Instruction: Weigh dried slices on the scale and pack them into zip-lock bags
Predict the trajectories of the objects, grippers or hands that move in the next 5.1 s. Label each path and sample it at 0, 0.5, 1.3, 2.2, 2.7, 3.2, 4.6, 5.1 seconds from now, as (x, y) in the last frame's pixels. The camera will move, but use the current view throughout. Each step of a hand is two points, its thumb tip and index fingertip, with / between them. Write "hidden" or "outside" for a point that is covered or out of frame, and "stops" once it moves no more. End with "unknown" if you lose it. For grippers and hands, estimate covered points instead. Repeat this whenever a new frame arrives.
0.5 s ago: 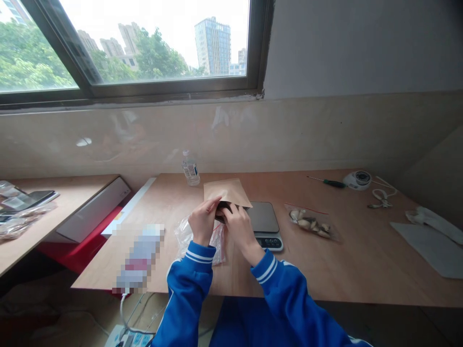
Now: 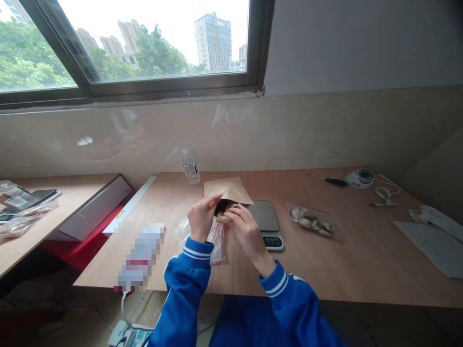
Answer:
bunch of tan dried slices: (223, 219) (262, 207) (254, 214) (255, 214) (256, 209) stops
left hand: (218, 200)/(221, 196) (210, 199)/(212, 193) (211, 200)/(212, 194) (210, 201)/(211, 196) (211, 201)/(211, 196) (212, 202)/(212, 196) (210, 199)/(209, 193) (213, 203)/(212, 198)
right hand: (232, 220)/(223, 214) (264, 209)/(264, 205) (270, 199)/(263, 195) (256, 215)/(251, 206) (267, 206)/(260, 200) (276, 205)/(264, 197) (275, 217)/(268, 213) (221, 215)/(217, 207)

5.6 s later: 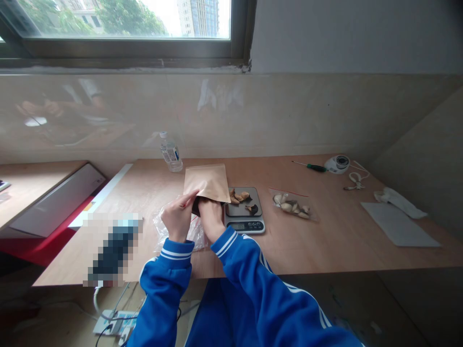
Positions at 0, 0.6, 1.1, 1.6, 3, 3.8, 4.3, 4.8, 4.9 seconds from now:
brown kraft paper pouch: (208, 184) (204, 185) (205, 185) (207, 185) (205, 189) (205, 185) (204, 182) (202, 177) (201, 177)
dark angular dried slice: (252, 209) (252, 209) (252, 209) (252, 209) (252, 209) (252, 209) (252, 211) (285, 224) (289, 229)
round dark dried piece: hidden hidden hidden hidden (214, 218) (253, 196) stops
left hand: (192, 196)/(193, 190) (187, 192)/(187, 186) (189, 195)/(190, 189) (191, 197)/(195, 191) (191, 200)/(193, 193) (190, 197)/(192, 192) (189, 192)/(188, 186) (186, 197)/(186, 189) (188, 208)/(186, 200)

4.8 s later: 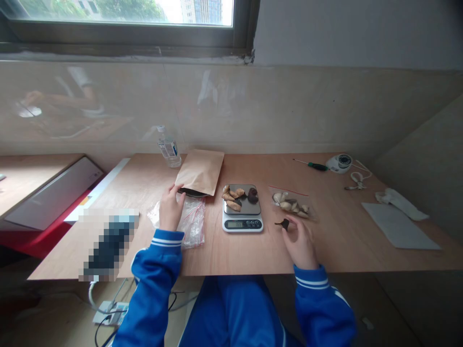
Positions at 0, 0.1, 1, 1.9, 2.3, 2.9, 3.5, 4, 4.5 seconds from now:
curved tan dried slice: (233, 205) (233, 205) (233, 205) (255, 221) (278, 214) (270, 217) stops
left hand: (184, 194)/(184, 186) (185, 205)/(184, 196) (185, 227)/(184, 231) (183, 174)/(185, 171) (184, 169)/(187, 167) (187, 170)/(189, 168) (194, 181)/(196, 177) (196, 183)/(198, 179) (201, 190)/(202, 184)
right hand: (285, 228)/(286, 217) (290, 233)/(290, 221) (235, 243)/(226, 238) (251, 217)/(251, 214) (277, 216)/(278, 214) (271, 218)/(266, 213) (207, 191)/(204, 187) (205, 189)/(204, 185) (200, 185)/(195, 185)

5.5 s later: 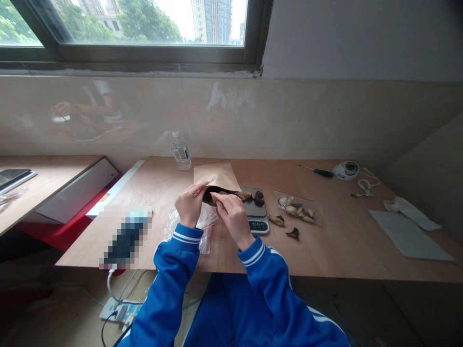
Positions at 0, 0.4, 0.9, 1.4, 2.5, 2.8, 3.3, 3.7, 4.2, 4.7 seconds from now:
clear zip-lock bag: hidden hidden (191, 224) (191, 224) (191, 224) (191, 215) (192, 216) (199, 238) (213, 242) (222, 241)
bunch of tan dried slices: (245, 197) (245, 197) (245, 197) (245, 197) (245, 197) (245, 197) (245, 197) (245, 197) (238, 196) (235, 197)
broad tan dried slice: (216, 198) (249, 204) stops
left hand: (206, 186)/(207, 182) (202, 183)/(202, 180) (168, 207)/(167, 200) (141, 230)/(104, 227) (148, 222)/(125, 214) (193, 238)/(197, 227) (202, 229)/(202, 225) (202, 231)/(205, 231) (207, 227)/(199, 238) (217, 218)/(206, 210)
right hand: (220, 204)/(213, 196) (253, 210)/(249, 204) (265, 221)/(258, 214) (293, 236)/(290, 227) (206, 224)/(212, 207) (206, 220)/(210, 209) (202, 223)/(206, 216) (207, 232)/(208, 230) (242, 205)/(242, 199) (249, 206)/(244, 198)

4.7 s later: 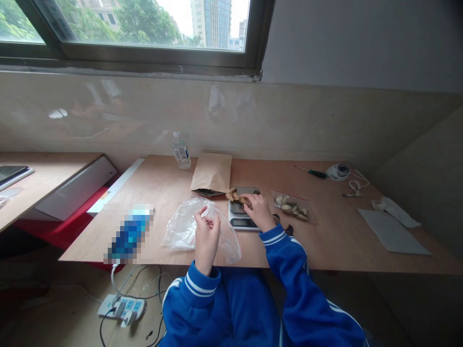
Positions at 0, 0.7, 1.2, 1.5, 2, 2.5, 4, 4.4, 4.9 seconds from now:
clear zip-lock bag: (222, 236) (229, 233) (229, 232) (230, 232) (230, 232) (229, 231) (221, 228) (223, 231) (233, 230)
bunch of tan dried slices: (234, 196) (233, 196) (233, 196) (232, 195) (235, 200) (227, 220) (221, 228) (221, 229) (235, 229)
round dark dried piece: (256, 196) (256, 196) (256, 196) (256, 196) (256, 196) (254, 198) (224, 241) (230, 239) hidden
broad tan dried slice: (245, 201) (228, 210) (235, 231) (227, 236) (227, 236) (229, 239) hidden hidden hidden
left hand: (218, 215)/(207, 207) (217, 211)/(220, 205) unknown
right hand: (247, 204)/(243, 196) (234, 215)/(233, 205) (243, 233)/(225, 227) (234, 199)/(228, 191) (233, 196)/(230, 197) (249, 198)/(249, 191) (228, 235)/(229, 211) (242, 230)/(235, 230) (258, 228)/(255, 226)

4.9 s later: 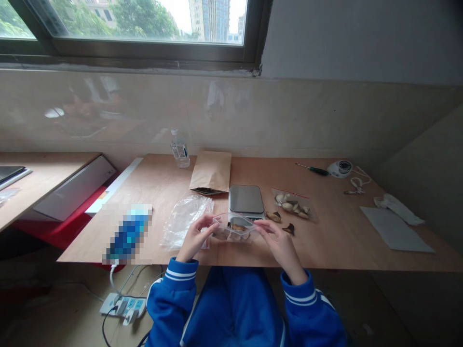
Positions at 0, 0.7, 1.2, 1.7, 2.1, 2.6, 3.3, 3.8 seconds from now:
clear zip-lock bag: (233, 229) (240, 236) (233, 236) (232, 237) (234, 238) (232, 240) (233, 246) (234, 245)
bunch of tan dried slices: (235, 228) (238, 237) hidden hidden hidden hidden (226, 247) (228, 246)
left hand: (218, 224)/(219, 221) (218, 228)/(219, 228) (221, 232)/(222, 226) (219, 231)/(221, 229) (219, 234)/(221, 234) (222, 235)/(223, 234) (215, 233)/(213, 236) (216, 234)/(215, 236)
right hand: (258, 228)/(255, 225) (267, 226)/(264, 230) (224, 229)/(225, 233) (222, 226)/(222, 229) (222, 226)/(223, 234) (225, 230)/(231, 238) (240, 230)/(245, 236) (258, 233)/(261, 239)

